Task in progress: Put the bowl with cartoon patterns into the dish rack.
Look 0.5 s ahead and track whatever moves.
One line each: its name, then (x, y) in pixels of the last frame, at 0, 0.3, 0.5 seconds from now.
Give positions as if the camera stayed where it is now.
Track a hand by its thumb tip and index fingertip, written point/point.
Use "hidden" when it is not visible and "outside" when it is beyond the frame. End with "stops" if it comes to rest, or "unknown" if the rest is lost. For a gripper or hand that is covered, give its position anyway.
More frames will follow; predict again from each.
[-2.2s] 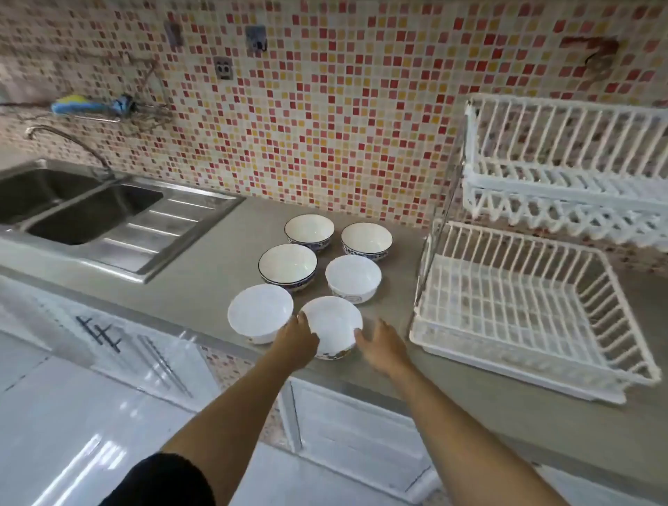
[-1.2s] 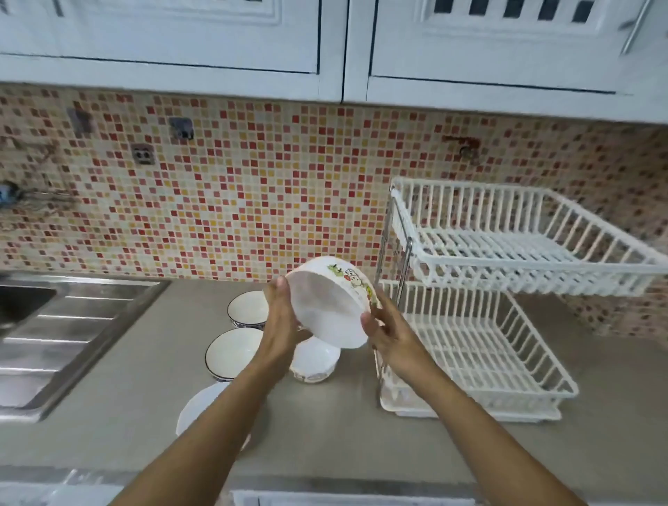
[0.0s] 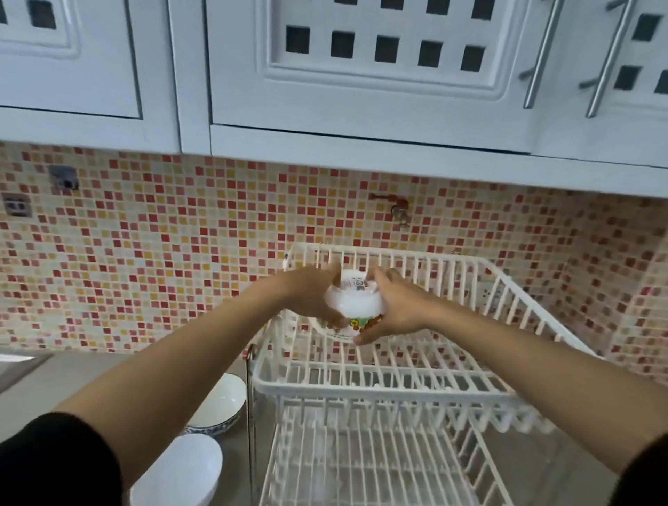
right hand: (354, 342)/(362, 268) (355, 353)/(360, 282) (363, 344)/(362, 268)

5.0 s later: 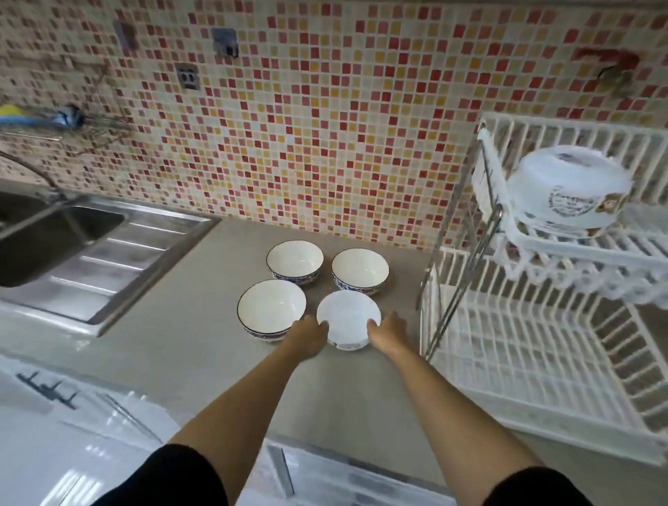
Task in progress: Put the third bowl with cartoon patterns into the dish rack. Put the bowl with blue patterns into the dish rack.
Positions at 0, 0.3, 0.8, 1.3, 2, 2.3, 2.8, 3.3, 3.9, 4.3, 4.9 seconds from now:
white bowl with cartoon patterns: (349, 319) (348, 322) (350, 329) (343, 317) (664, 132) (591, 180) (567, 192) (585, 191) (578, 193) stops
left hand: (321, 323)/(314, 322) (335, 330)/(317, 314) (334, 333)/(318, 310) (303, 312)/(306, 294) outside/(643, 74) (633, 128)/(578, 123) (624, 152)/(559, 160) (576, 160)/(550, 114) (302, 257)/(296, 231) (248, 318)/(240, 307) (241, 311)/(235, 297)
right hand: (370, 320)/(388, 316) (362, 328)/(374, 337) (375, 347)/(379, 317) (370, 344)/(382, 319) outside (647, 246)/outside (623, 255)/(651, 143) outside (356, 263)/(363, 223) (299, 309)/(320, 286) (303, 310)/(305, 307)

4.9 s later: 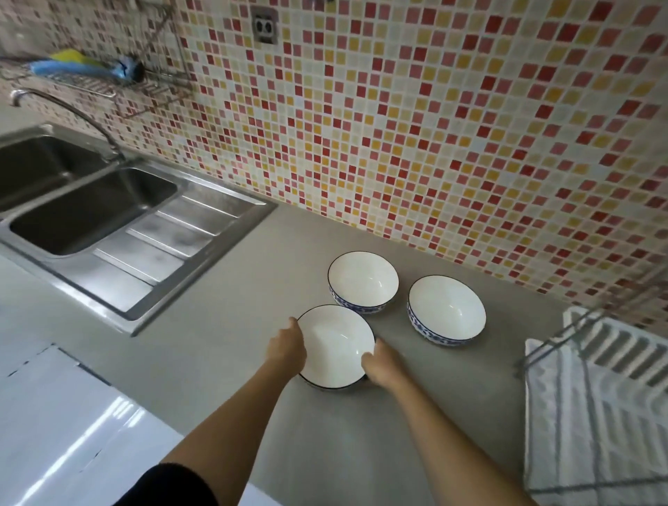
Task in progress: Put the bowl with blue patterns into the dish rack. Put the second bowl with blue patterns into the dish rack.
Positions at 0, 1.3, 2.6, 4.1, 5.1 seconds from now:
bowl with blue patterns: (334, 346) hidden outside outside outside

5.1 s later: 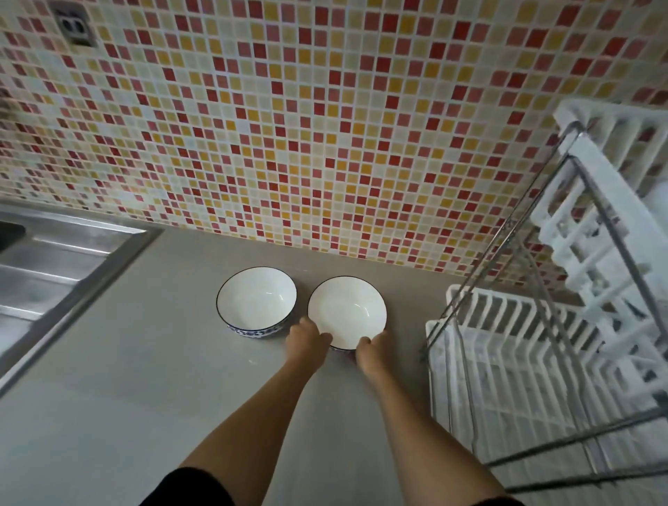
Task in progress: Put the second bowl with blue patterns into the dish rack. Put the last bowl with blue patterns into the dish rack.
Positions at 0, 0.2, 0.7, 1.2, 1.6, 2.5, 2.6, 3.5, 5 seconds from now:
bowl with blue patterns: (347, 312) (344, 326) (276, 414) hidden hidden outside outside outside outside
left hand: (323, 335)/(307, 329) (308, 350)/(297, 338) (158, 408)/(169, 344) unknown
right hand: (366, 344)/(374, 335) (368, 369)/(372, 347) (341, 449)/(392, 365) unknown

